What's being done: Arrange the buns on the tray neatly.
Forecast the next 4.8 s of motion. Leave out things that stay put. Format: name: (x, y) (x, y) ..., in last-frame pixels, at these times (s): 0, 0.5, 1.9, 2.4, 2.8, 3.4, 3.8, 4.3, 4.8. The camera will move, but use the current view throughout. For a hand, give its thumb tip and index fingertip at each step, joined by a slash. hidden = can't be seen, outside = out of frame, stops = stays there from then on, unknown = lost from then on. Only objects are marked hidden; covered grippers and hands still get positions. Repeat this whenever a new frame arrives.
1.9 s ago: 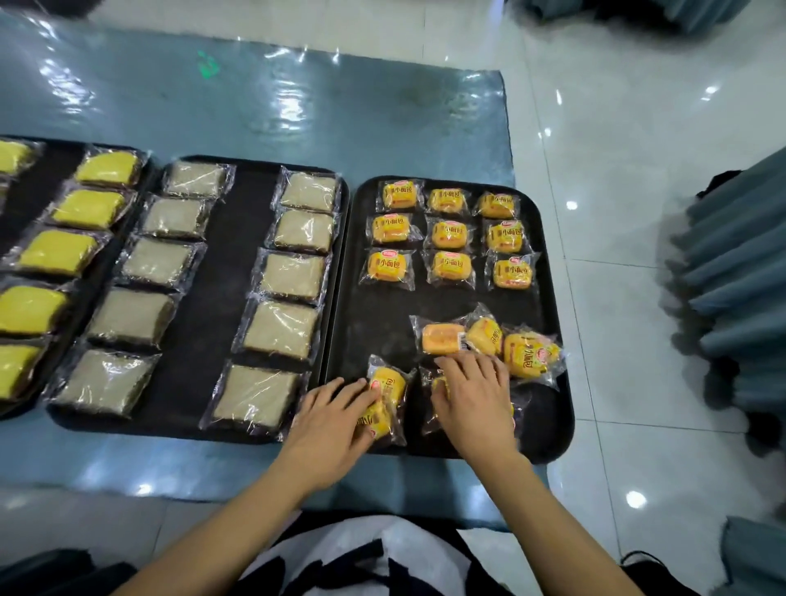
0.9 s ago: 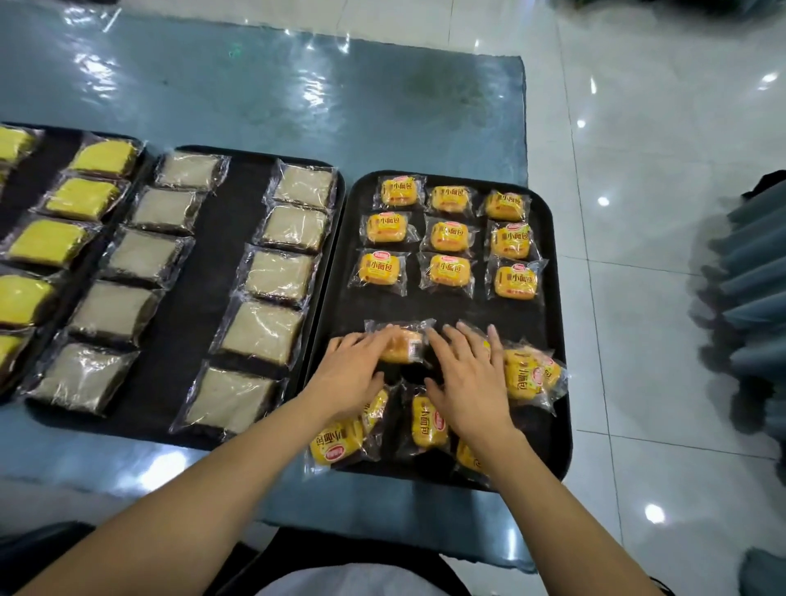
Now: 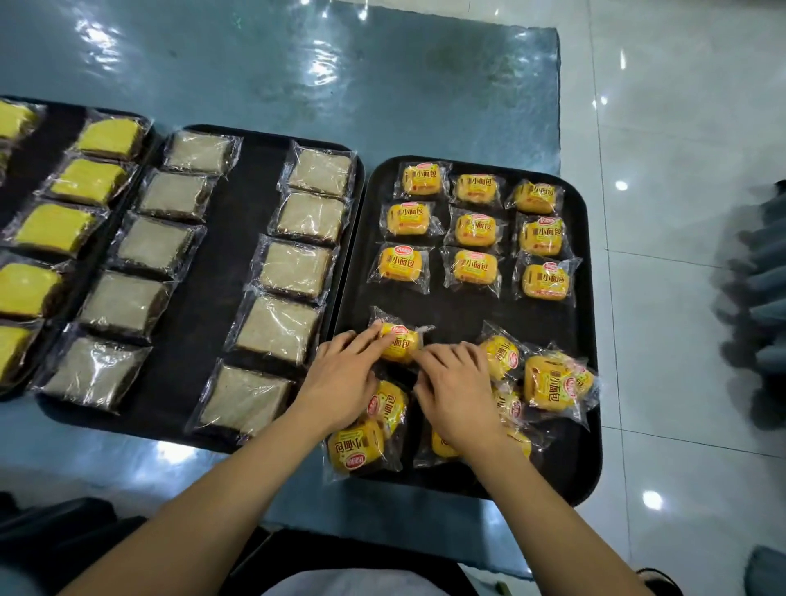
wrapped yellow bun: (397, 342) (392, 327) (393, 327) (393, 327) (393, 327) (393, 327) (394, 328) (395, 311) (395, 311)
wrapped yellow bun: (499, 355) (499, 355) (466, 344) (474, 341) (468, 346) (472, 326) (473, 326) (469, 317) (469, 317)
wrapped yellow bun: (548, 383) (548, 383) (548, 383) (546, 385) (551, 330) (537, 325) stops
left hand: (374, 370)/(391, 327) (382, 375)/(385, 339) (440, 396)/(460, 349) (479, 390)/(499, 351) (465, 403)/(477, 358) (471, 379)/(476, 336) (404, 386)/(398, 347) (348, 379)/(357, 344) (346, 477)/(348, 426)
right hand: (420, 374)/(415, 354) (402, 377)/(406, 341) (470, 372)/(484, 335) (537, 402)/(567, 365) (557, 354)/(569, 313) (540, 344)/(540, 301) (456, 380)/(458, 338) (432, 393)/(432, 359) (402, 412)/(367, 379)

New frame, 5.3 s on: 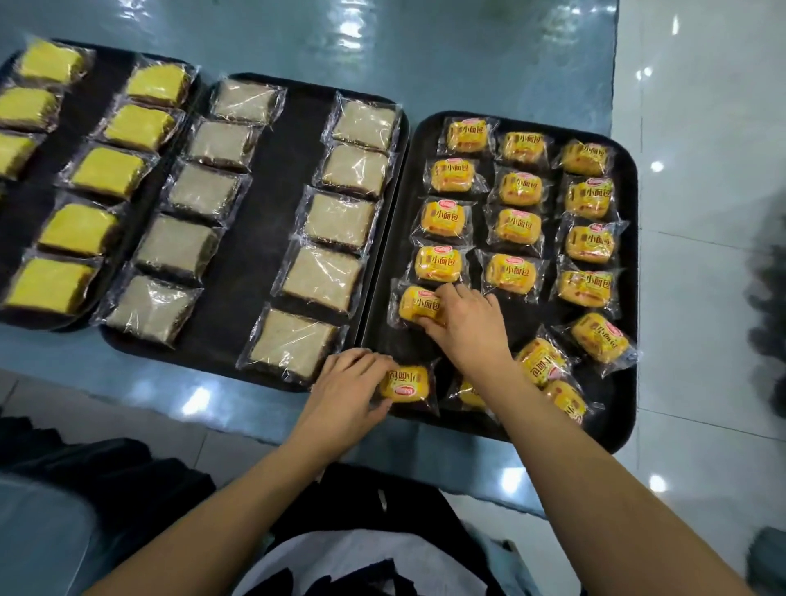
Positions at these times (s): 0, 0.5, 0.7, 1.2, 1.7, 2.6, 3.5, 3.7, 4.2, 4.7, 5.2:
wrapped yellow bun: (599, 338) (599, 338) (599, 338) (599, 338) (599, 338) (599, 338) (599, 338) (599, 338) (597, 333) (627, 363) (658, 372)
wrapped yellow bun: (404, 383) (404, 382) (400, 388) (406, 382) (411, 374) stops
wrapped yellow bun: (473, 392) (486, 374) (488, 382) (488, 382) (479, 375) (494, 321) stops
wrapped yellow bun: (540, 361) (540, 361) (540, 361) (540, 361) (540, 361) (540, 361) (540, 361) (540, 361) (540, 361) (558, 358) (589, 345)
wrapped yellow bun: (564, 401) (564, 401) (564, 401) (564, 401) (564, 401) (558, 410) (499, 395) (482, 393) (478, 388) stops
left hand: (387, 404)/(395, 365) (411, 397)/(390, 366) (381, 379)/(381, 372) (387, 402)/(401, 362) (386, 394)/(408, 359) (424, 375)/(424, 344) (420, 377)/(422, 346) (423, 377)/(426, 341) (524, 404)/(533, 372) (520, 382)/(575, 346) (614, 346)/(569, 299)
right hand: (422, 315)/(439, 294) (445, 393)/(448, 396) (408, 393)/(411, 381) (428, 394)/(410, 360) (458, 392)/(499, 363) (604, 402)/(609, 374) (509, 417)/(507, 372) (489, 410)/(482, 366) (594, 343)/(629, 323) (635, 387)/(661, 369) (669, 395)/(698, 375)

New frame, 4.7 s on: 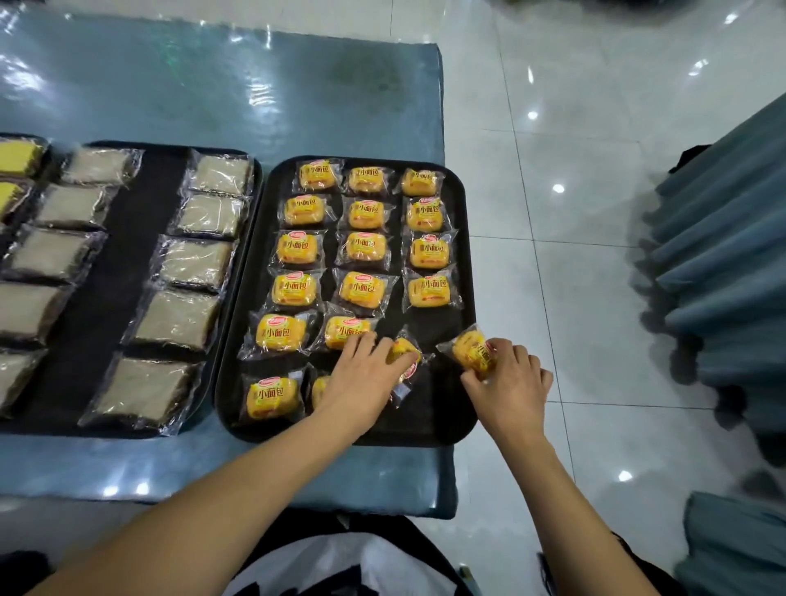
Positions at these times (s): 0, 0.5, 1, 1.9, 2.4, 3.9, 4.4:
wrapped yellow bun: (474, 351) (502, 354) (429, 388) (402, 393) (411, 402) stops
wrapped yellow bun: (403, 356) (429, 340) (426, 340) (420, 336) stops
left hand: (372, 385)/(413, 343) (444, 336)/(410, 303) (413, 356)/(420, 317) (306, 386)/(306, 361) (326, 208)/(322, 185) (332, 199)/(329, 179) (324, 240)/(321, 212)
right hand: (470, 370)/(491, 350) (497, 372)/(517, 349) (440, 411)/(436, 371) (388, 365)/(392, 340) (351, 221)/(359, 193) (394, 199)/(409, 176) (344, 235)/(357, 213)

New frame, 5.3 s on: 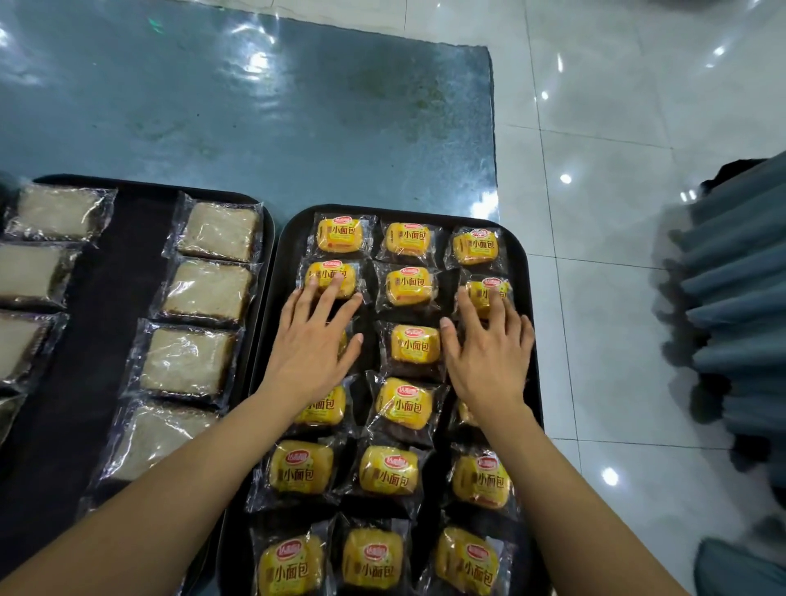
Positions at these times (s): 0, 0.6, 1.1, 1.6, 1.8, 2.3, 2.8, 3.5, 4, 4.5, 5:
wrapped yellow bun: (469, 412) (469, 412) (469, 412) (469, 412) (469, 412) (469, 412) (469, 412) (469, 412) (476, 400) (485, 413) (485, 413)
wrapped yellow bun: (389, 471) (389, 471) (389, 471) (389, 471) (389, 471) (389, 471) (389, 471) (389, 471) (389, 471) (404, 480) (403, 469)
wrapped yellow bun: (481, 479) (481, 479) (481, 479) (481, 479) (481, 479) (481, 479) (481, 479) (481, 479) (481, 479) (484, 492) (487, 497)
left hand: (358, 334)/(354, 297) (359, 375)/(352, 330) (343, 384)/(334, 338) (345, 389)/(337, 340) (342, 387)/(336, 339) (338, 416)/(334, 365) (339, 471)/(334, 411) (346, 451)/(342, 396) (410, 443)/(426, 398) (418, 481)/(428, 435) (399, 492)/(426, 446)
right hand: (449, 320)/(469, 288) (447, 320)/(471, 284) (452, 275)/(462, 242) (398, 396)/(405, 357) (389, 391)/(399, 352) (468, 396)/(484, 358) (407, 436)/(419, 389) (422, 448)/(424, 410) (469, 418)/(489, 373) (481, 494)/(489, 443) (486, 504)/(485, 456)

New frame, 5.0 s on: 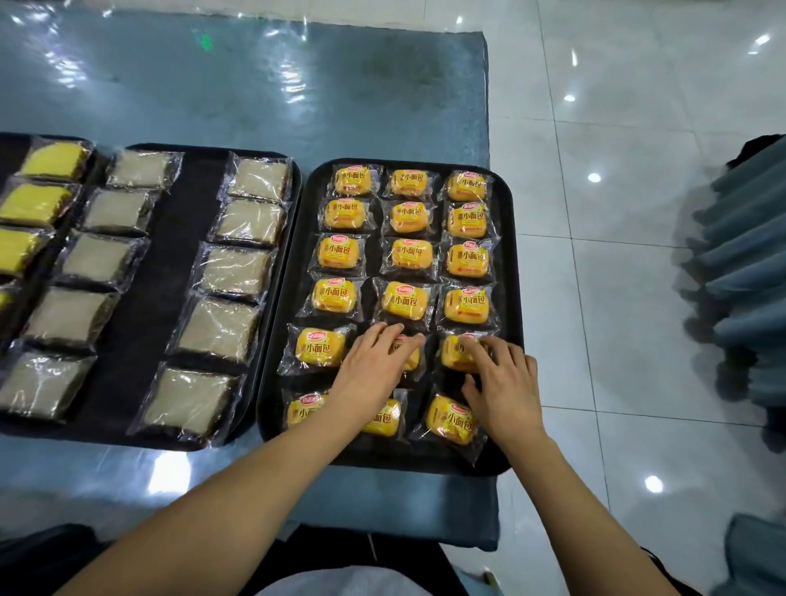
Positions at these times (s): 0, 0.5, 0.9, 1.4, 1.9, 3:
left hand: (397, 367)/(418, 328) (318, 361)/(330, 323) (323, 404)/(331, 367) (323, 430)/(336, 391) (408, 390)/(410, 342) (395, 376)/(399, 341)
right hand: (470, 378)/(468, 340) (397, 366)/(396, 338) (373, 435)/(372, 391) (447, 436)/(449, 392) (446, 403)/(449, 364) (413, 306)/(415, 268)

